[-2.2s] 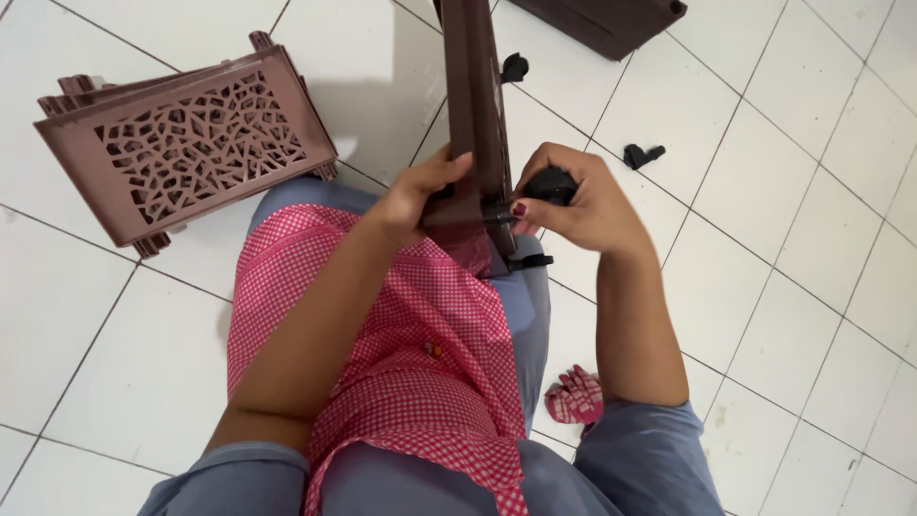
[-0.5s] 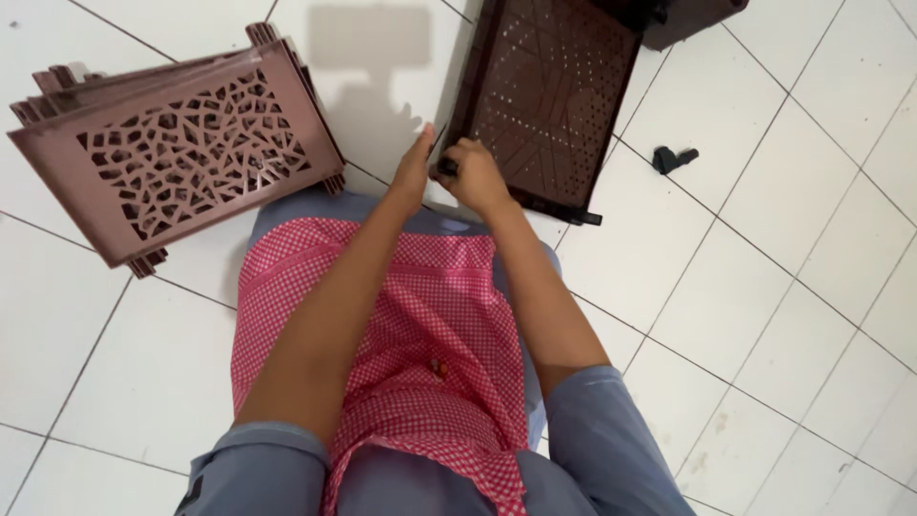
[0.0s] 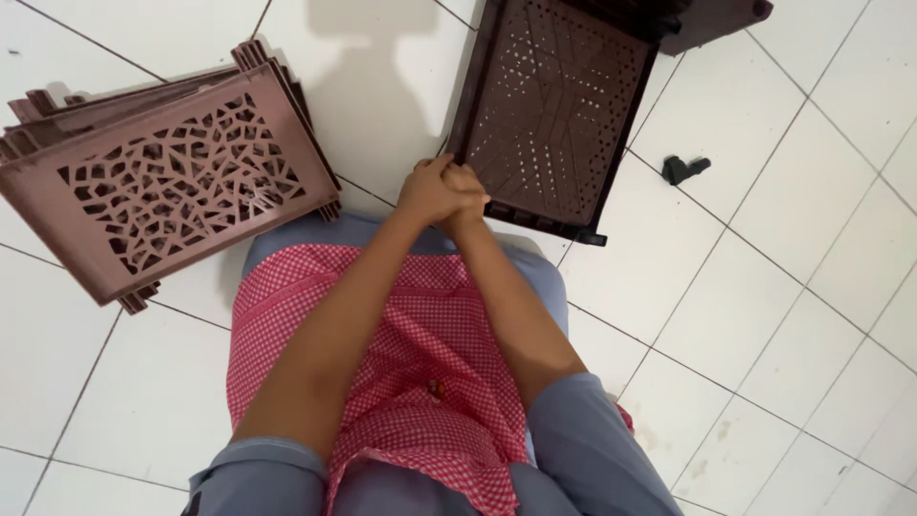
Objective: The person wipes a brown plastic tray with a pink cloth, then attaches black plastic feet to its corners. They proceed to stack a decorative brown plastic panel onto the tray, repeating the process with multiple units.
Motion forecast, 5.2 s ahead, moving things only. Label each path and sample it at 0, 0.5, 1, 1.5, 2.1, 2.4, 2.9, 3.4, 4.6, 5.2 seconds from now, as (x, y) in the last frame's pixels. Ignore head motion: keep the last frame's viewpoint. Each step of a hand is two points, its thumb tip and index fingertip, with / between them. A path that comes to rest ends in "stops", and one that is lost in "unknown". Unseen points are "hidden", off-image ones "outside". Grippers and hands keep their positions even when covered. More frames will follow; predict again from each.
dark brown perforated plastic tray: (556, 112) (556, 112) (556, 112) (558, 119) (547, 132) (532, 153) (515, 135) (538, 142) (535, 251) (521, 212)
black plastic caster wheel: hidden hidden hidden (463, 195) (565, 226) (572, 265) (633, 273) (649, 282) (658, 341) hidden
black plastic caster wheel: (682, 169) (682, 169) (682, 169) (682, 169) (682, 169) (682, 169) (682, 169) (682, 169) (577, 187) (520, 210)
left hand: (480, 196)/(446, 153) (488, 200)/(451, 173) (481, 197)/(449, 166) (425, 164)/(427, 172) (510, 110)/(527, 125) (500, 54)/(504, 55) (467, 72)/(472, 61) (471, 73)/(473, 70) (379, 187)/(450, 183) (435, 206)/(482, 196)
right hand: (427, 192)/(431, 181) (435, 190)/(439, 185) (429, 179)/(436, 175) (465, 205)/(466, 184) (568, 255)/(568, 241) (590, 288)/(578, 269) (643, 220)/(656, 202) (623, 200)/(653, 165) (618, 192)/(579, 167) (516, 234)/(512, 209)

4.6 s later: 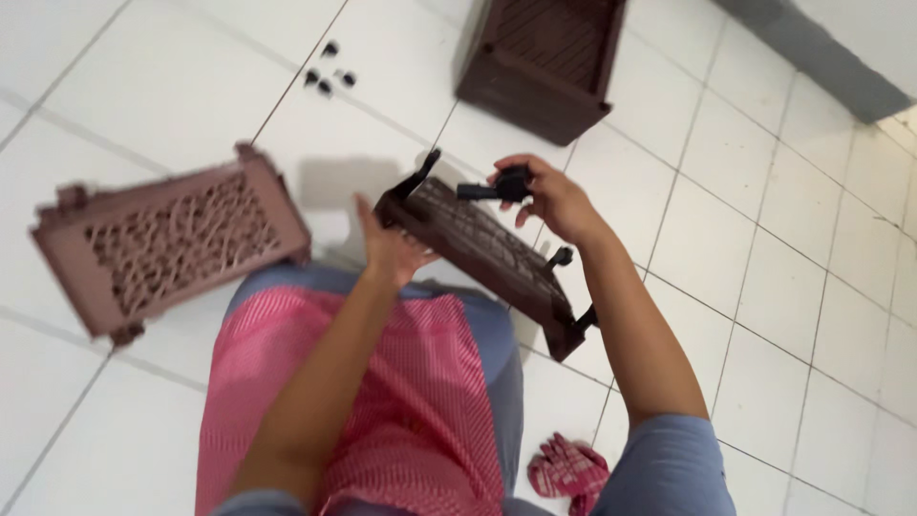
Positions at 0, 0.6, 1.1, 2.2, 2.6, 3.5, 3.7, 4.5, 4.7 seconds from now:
dark brown perforated plastic tray: (484, 258) (468, 215) (475, 235) (519, 193) (519, 193) (512, 193) (520, 184) (522, 175) (524, 174)
black plastic caster wheel: (589, 317) hidden hidden (576, 289) (576, 289) (569, 287) (585, 285) (567, 285) (571, 287)
black plastic caster wheel: (504, 185) (459, 191) (453, 211) hidden hidden (424, 232) (462, 231) (518, 267) (521, 269)
left hand: (352, 201)/(412, 207) (396, 206)/(434, 200) (409, 209)/(445, 204) (450, 199)/(424, 209) (451, 212)/(425, 218) (402, 209)/(410, 218) (425, 209)/(428, 229) (488, 195)/(478, 202) (491, 196)/(480, 208)
right hand: (530, 179)/(502, 167) (455, 205)/(449, 182) (447, 230)/(440, 207) (425, 209)/(431, 213) (428, 207)/(434, 215) (413, 226)/(433, 220) (450, 230)/(458, 223) (525, 265)/(515, 242) (510, 283)/(535, 243)

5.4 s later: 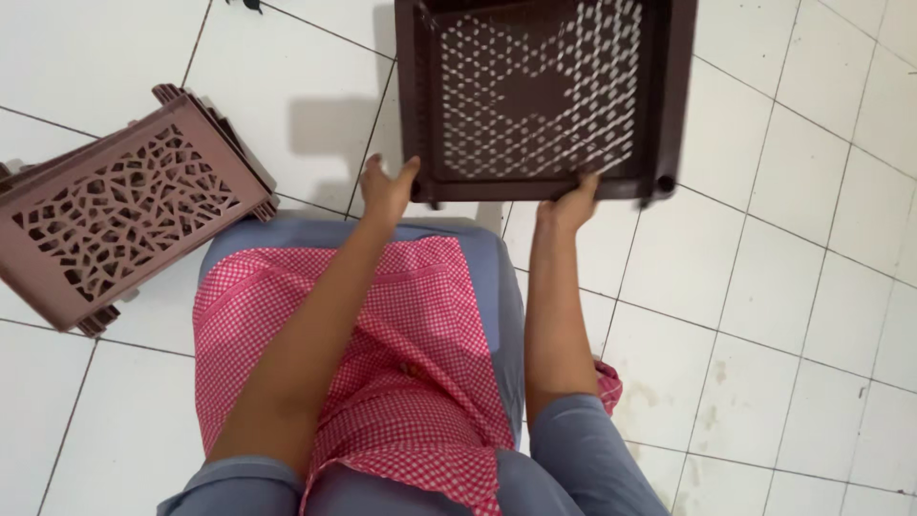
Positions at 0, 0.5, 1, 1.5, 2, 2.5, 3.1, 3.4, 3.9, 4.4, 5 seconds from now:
dark brown perforated plastic tray: (542, 89) (477, 115) (471, 105) (460, 107) (458, 111) (450, 137) stops
black plastic caster wheel: (525, 226) (542, 224) (536, 207) (522, 220) (517, 219) (513, 243) stops
light brown lattice panel: (126, 211) (126, 211) (126, 211) (126, 211) (126, 211) (126, 211) (149, 254) (154, 252) (229, 181) (385, 231) (474, 196)
left hand: (419, 163)/(379, 156) (384, 167)/(373, 160) (380, 150)/(359, 116) (366, 153)/(354, 114) (366, 157)/(344, 114) (319, 169)/(300, 146) (174, 267)/(94, 286) (132, 277)/(68, 314) (105, 205)/(95, 175) (237, 130)/(256, 151) (386, 130)/(375, 100)
right hand: (587, 174)/(587, 163) (513, 188)/(510, 173) (565, 189)/(605, 187) (533, 184)/(572, 155) (523, 189)/(565, 156) (354, 151)/(348, 131) (281, 167)/(286, 152) (291, 160)/(295, 153) (422, 144)/(417, 102) (511, 233)/(518, 220) (568, 238)/(583, 235)

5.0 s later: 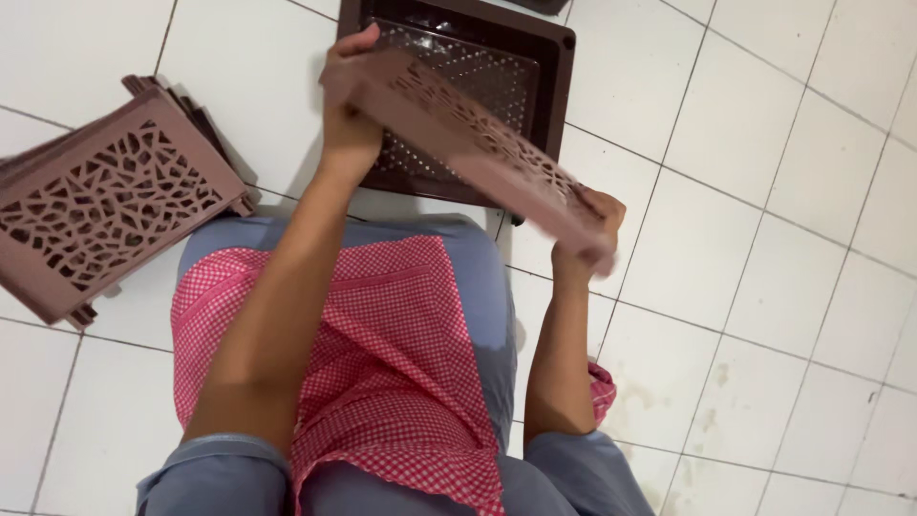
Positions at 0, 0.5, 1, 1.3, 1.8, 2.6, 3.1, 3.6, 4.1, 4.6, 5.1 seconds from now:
dark brown perforated plastic tray: (466, 93) (466, 93) (466, 93) (466, 93) (450, 105) (438, 104) (430, 104) (442, 98) (463, 117) stops
light brown lattice panel: (470, 143) (504, 115) (511, 105) (525, 81) (639, 103) (603, 104) (589, 96) (591, 101) (642, 118) stops
light brown lattice panel: (103, 204) (103, 204) (103, 204) (103, 204) (103, 204) (103, 204) (103, 204) (103, 204) (103, 204) (142, 249) (137, 245)
left hand: (386, 83)/(375, 51) (356, 111)/(381, 112) (459, 165)/(481, 161) (488, 184)/(504, 188) (516, 213)/(507, 193) (528, 224)/(525, 174) (538, 218)/(541, 178) (525, 221)/(534, 180) (358, 190)/(345, 166) (120, 282)/(49, 334) (97, 307)/(65, 323)
right hand: (574, 200)/(590, 196) (702, 172)/(696, 136) (423, 235)/(507, 162) (457, 208)/(504, 170) (635, 218)/(649, 200) (600, 205)/(629, 187) (570, 199)/(583, 181) (545, 201)/(563, 193) (377, 173)/(379, 146) (273, 191)/(280, 167) (288, 165)/(286, 153)

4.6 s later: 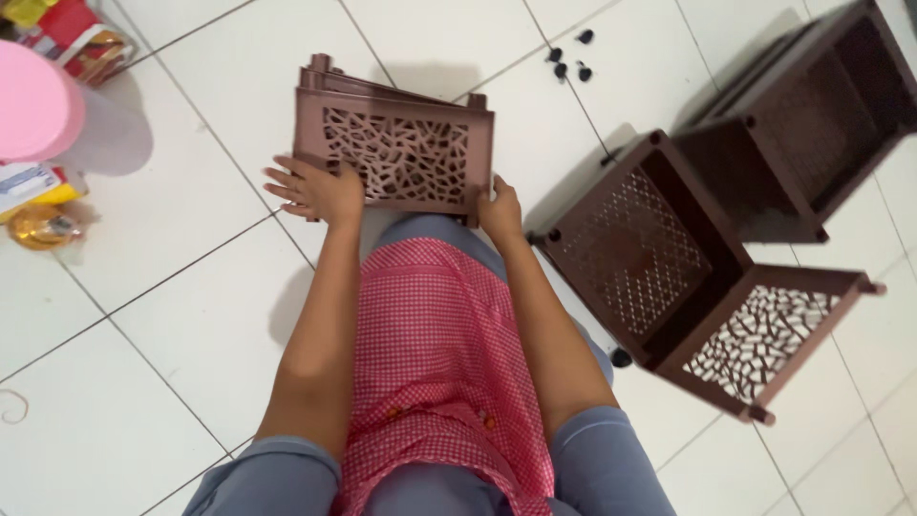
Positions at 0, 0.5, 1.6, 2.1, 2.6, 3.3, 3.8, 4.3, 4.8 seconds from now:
light brown lattice panel: (396, 158) (408, 155) (613, 236) (619, 251) (612, 287) (647, 324) (657, 302) (664, 292) (646, 244)
left hand: (350, 164)/(279, 157) (332, 168)/(298, 160) (494, 207)/(497, 187) (502, 179)/(507, 139) (495, 200)/(517, 225) (564, 277)/(549, 287) (643, 283)/(617, 288) (634, 220)/(631, 234) (583, 207)/(583, 180)
right hand: (484, 188)/(495, 176) (516, 182)/(521, 174) (701, 290)/(717, 279) (771, 377)/(759, 316) (735, 367)/(765, 330) (744, 344)/(722, 332) (701, 313)/(667, 311) (700, 331)/(681, 311) (667, 323)/(687, 315)

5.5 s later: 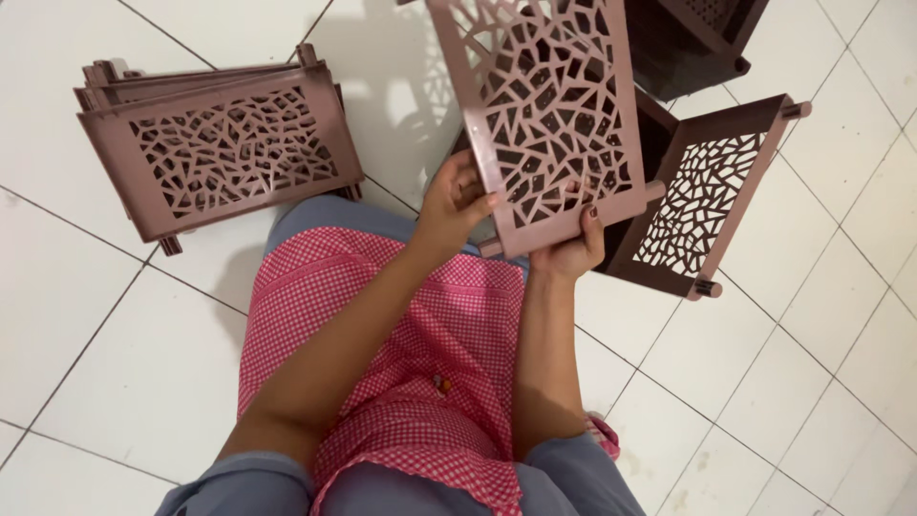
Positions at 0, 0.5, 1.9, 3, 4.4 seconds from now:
dark brown perforated plastic tray: (587, 151) (587, 151) (587, 151) (573, 163) (573, 160)
light brown lattice panel: (547, 100) (528, 119) (523, 143) (543, 83) (513, 93)
left hand: (496, 198)/(483, 154) (483, 221)/(470, 177) (500, 157)/(510, 152) (428, 154)/(437, 150) (541, 73)/(517, 21)
right hand: (588, 214)/(589, 179) (586, 241)/(587, 199) (492, 258)/(518, 233) (503, 175)/(516, 168) (449, 179)/(456, 172)

